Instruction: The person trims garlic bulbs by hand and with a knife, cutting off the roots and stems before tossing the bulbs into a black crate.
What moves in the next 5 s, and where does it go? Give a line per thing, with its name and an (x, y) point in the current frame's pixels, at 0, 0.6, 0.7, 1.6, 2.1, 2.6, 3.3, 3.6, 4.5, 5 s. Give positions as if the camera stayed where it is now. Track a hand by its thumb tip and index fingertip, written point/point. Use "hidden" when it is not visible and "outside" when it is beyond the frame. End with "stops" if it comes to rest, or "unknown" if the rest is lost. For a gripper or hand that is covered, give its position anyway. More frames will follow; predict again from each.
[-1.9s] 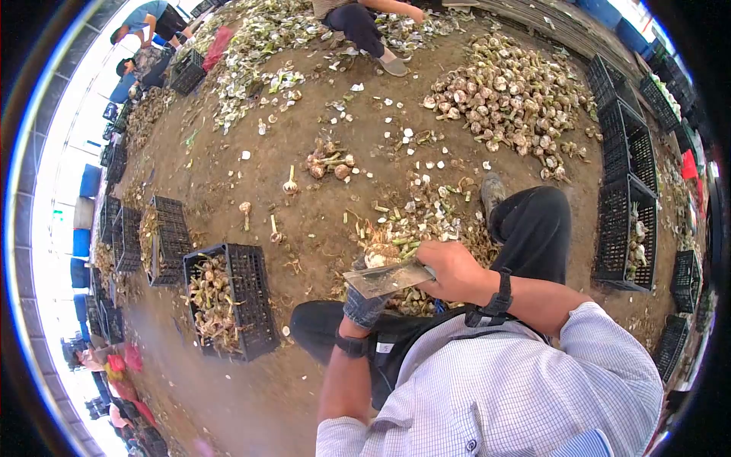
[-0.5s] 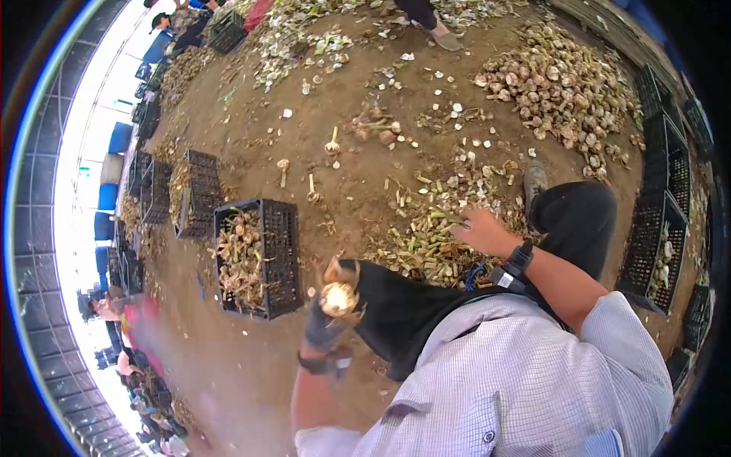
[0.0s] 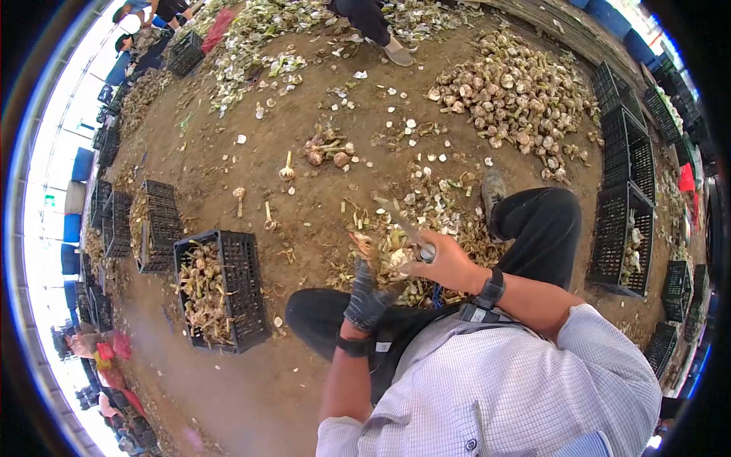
broad-bladed knife: (404, 225) (409, 252) (410, 254) (535, 119) (469, 192) (442, 202) (401, 242) (423, 239) (409, 218) (413, 268)
garlic bulb: (400, 260) (401, 279) (401, 282) (496, 134) hidden hidden hidden hidden hidden hidden
garlic bulb: (270, 224) (270, 224) (270, 224) (270, 224) (270, 224) (283, 243) (380, 279) (379, 287) (401, 256) (406, 251)
left hand: (403, 281)/(388, 250) (400, 274)/(406, 263) (399, 279)/(403, 268) (359, 230)/(346, 213) (280, 227)/(271, 220) (285, 229)/(281, 229) (377, 262)/(385, 259) (377, 265)/(387, 259) (419, 270)/(411, 249) (418, 275)/(409, 256)
right hand: (406, 270)/(410, 249) (432, 265)/(435, 252) (433, 264)/(437, 253) (508, 149)/(514, 151) (465, 203)/(476, 196) (448, 223)/(460, 216) (422, 251)/(428, 243) (444, 249)/(453, 246) (420, 253)/(422, 248) (444, 277)/(449, 258)

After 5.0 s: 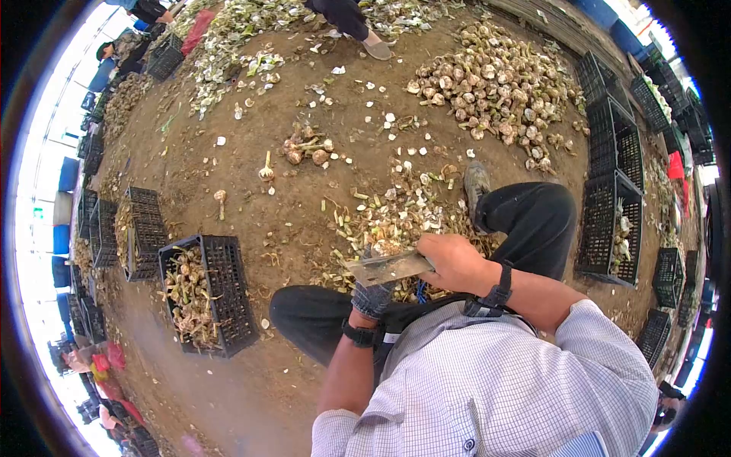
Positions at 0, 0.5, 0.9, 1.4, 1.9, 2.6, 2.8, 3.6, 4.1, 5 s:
broad-bladed knife: (391, 267) (392, 272) (374, 270) (397, 209) (444, 119) (469, 139) (472, 140) (413, 141) (427, 179) (409, 235)
garlic bulb: (386, 248) (390, 247) (369, 247) (332, 248) (431, 157) hidden hidden hidden hidden hidden
garlic bulb: hidden hidden hidden hidden hidden (295, 122) (302, 123) (375, 172) (397, 236) (399, 279)
left hand: (398, 273)/(389, 254) (400, 276)/(397, 261) (382, 275)/(377, 262) (342, 257)/(339, 250) (385, 234)/(366, 213) (301, 137)/(289, 123) (300, 133)/(295, 132) (320, 184)/(326, 176) (390, 263)/(374, 225) (420, 289)/(412, 266)
right hand: (423, 276)/(427, 255) (421, 275)/(425, 256) (408, 269)/(407, 253) (409, 225)/(422, 221) (436, 162)/(438, 160) (459, 164)/(460, 165) (459, 167)/(460, 168) (406, 173)/(397, 178) (411, 248)/(406, 223) (421, 286)/(420, 267)

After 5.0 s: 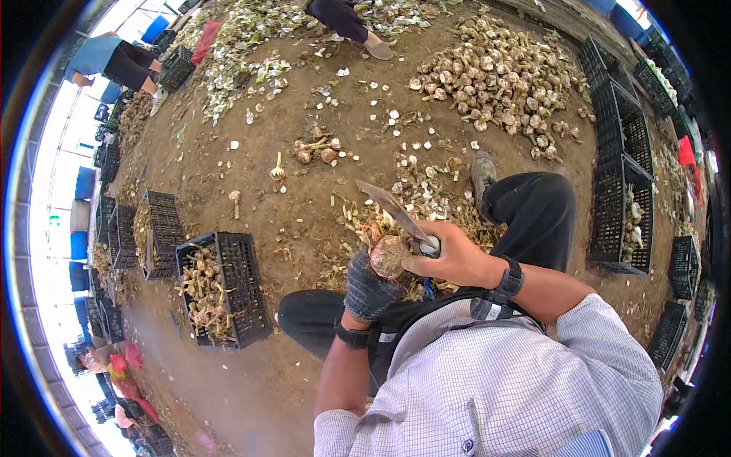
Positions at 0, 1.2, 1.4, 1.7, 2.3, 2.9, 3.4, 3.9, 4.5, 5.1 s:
broad-bladed knife: (396, 214) (405, 184) (403, 184) (393, 172) (420, 167) (422, 156) (409, 150) (409, 268) (430, 314) (442, 264)
garlic bulb: (389, 257) (263, 250) (198, 259) hidden hidden hidden hidden hidden hidden hidden
garlic bulb: (328, 155) (328, 155) (328, 155) (328, 155) (328, 155) (360, 183) (401, 202) (393, 258) (420, 296) (426, 308)
left hand: (411, 267)/(403, 245) (251, 249)/(265, 238) (190, 261)/(209, 237) (252, 231)/(265, 225) (326, 175)/(313, 165) (363, 186)/(365, 182) (412, 219)/(402, 189) (414, 284)/(401, 259) (433, 321)/(430, 306) (445, 323)/(428, 296)
right hand: (408, 262)/(409, 245) (418, 216)/(418, 219) (418, 212)/(421, 217) (407, 199)/(415, 196) (421, 183)/(430, 187) (426, 173)/(435, 179) (407, 191)/(411, 194) (432, 277)/(436, 266) (457, 314)/(460, 296) (449, 298)/(444, 291)

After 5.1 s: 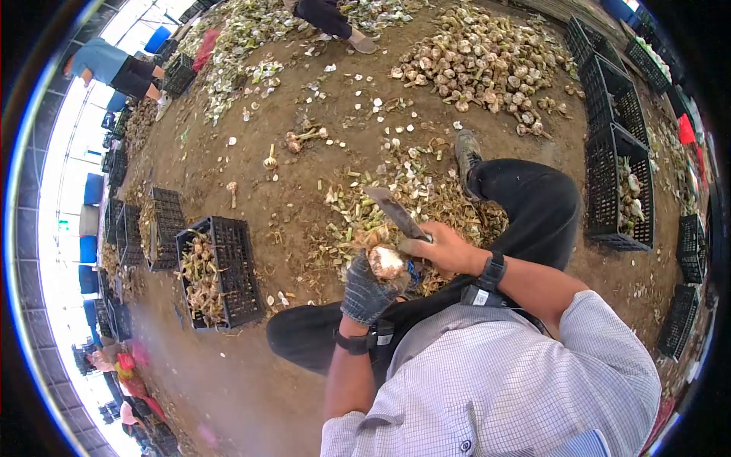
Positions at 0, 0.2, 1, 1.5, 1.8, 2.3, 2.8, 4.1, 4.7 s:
broad-bladed knife: (397, 215) (396, 207) (403, 243) (394, 208) (514, 81) (421, 142) (404, 145) (407, 234) (409, 194)
garlic bulb: (385, 262) (391, 262) (370, 297) (405, 261) (464, 68) hidden hidden hidden hidden
garlic bulb: (270, 162) (270, 162) (270, 162) (270, 162) (270, 162) (270, 162) (275, 163) (361, 289) (407, 250)
left hand: (406, 278)/(387, 250) (411, 279)/(388, 244) (378, 281)/(383, 266) (414, 260)/(400, 242) (376, 223)/(354, 210) (286, 180)/(272, 174) (278, 160)/(272, 159) (365, 273)/(371, 252) (412, 264)/(410, 245)
right hand: (404, 247)/(405, 245) (398, 259)/(395, 247) (432, 250)/(439, 243) (402, 242)/(407, 235) (481, 111)/(483, 112) (419, 174)/(424, 173) (400, 172)/(406, 170) (425, 236)/(435, 227) (413, 243)/(419, 233)

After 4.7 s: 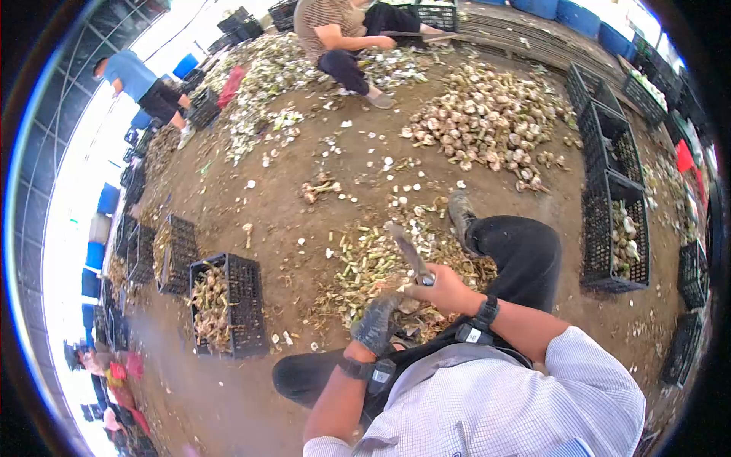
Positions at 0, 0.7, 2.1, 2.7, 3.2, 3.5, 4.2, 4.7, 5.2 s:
broad-bladed knife: (409, 251) (412, 299) (422, 280) (422, 250) (475, 144) (427, 198) (407, 214) (400, 202) (408, 201)
garlic bulb: (404, 299) (405, 288) (373, 322) (413, 288) hidden hidden hidden hidden hidden
garlic bulb: (247, 227) (247, 227) (247, 227) (247, 227) (247, 227) (247, 227) (248, 232) (332, 180) (330, 190)
left hand: (408, 312)/(407, 296) (420, 314)/(413, 295) (375, 314)/(362, 296) (419, 314)/(402, 294) (360, 258)/(342, 241) (321, 242)/(306, 234) (253, 246)/(247, 245) (321, 189)/(321, 176) (321, 195)/(320, 195)
right hand: (409, 293)/(416, 285) (433, 307)/(440, 295) (437, 285)/(445, 282) (419, 282)/(422, 282) (459, 170)/(457, 175) (426, 227)/(431, 226) (399, 231)/(408, 229) (392, 216)/(397, 215) (398, 215)/(404, 215)

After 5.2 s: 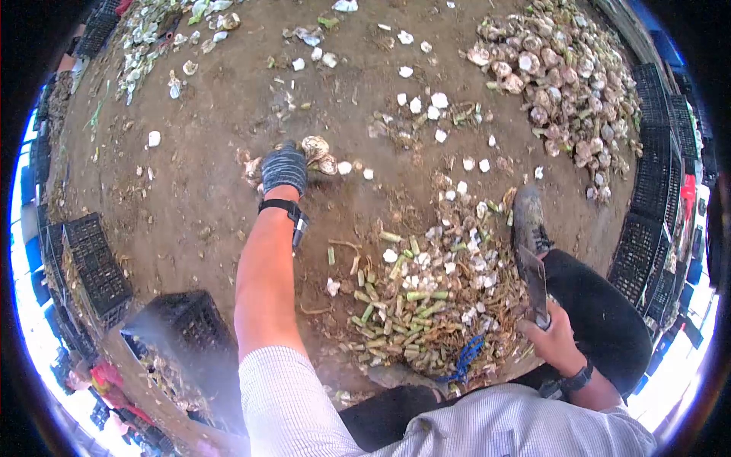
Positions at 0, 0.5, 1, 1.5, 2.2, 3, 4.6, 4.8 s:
broad-bladed knife: (536, 287) (526, 312) (520, 373) (506, 433) (510, 446) (492, 452) (494, 446) (490, 439)
garlic bulb: (314, 149) (330, 297) (379, 353) outside outside (491, 440) (479, 439) (480, 439)
bunch of garlic bulbs with stems: (280, 169) (304, 314) (344, 366) (382, 421) stops
left hand: (294, 157)/(291, 153) (323, 311)/(309, 298) (381, 355)/(368, 337) outside (499, 447)/(494, 435) (482, 433)/(483, 423) (470, 423)/(478, 415) (466, 426)/(472, 414)
right hand: (523, 328)/(523, 313) (515, 357)/(518, 340) (517, 407)/(525, 384) (505, 449)/(505, 434) (513, 452)/(514, 443) (514, 444)/(521, 439) (512, 444)/(520, 438) (511, 436)/(517, 427)

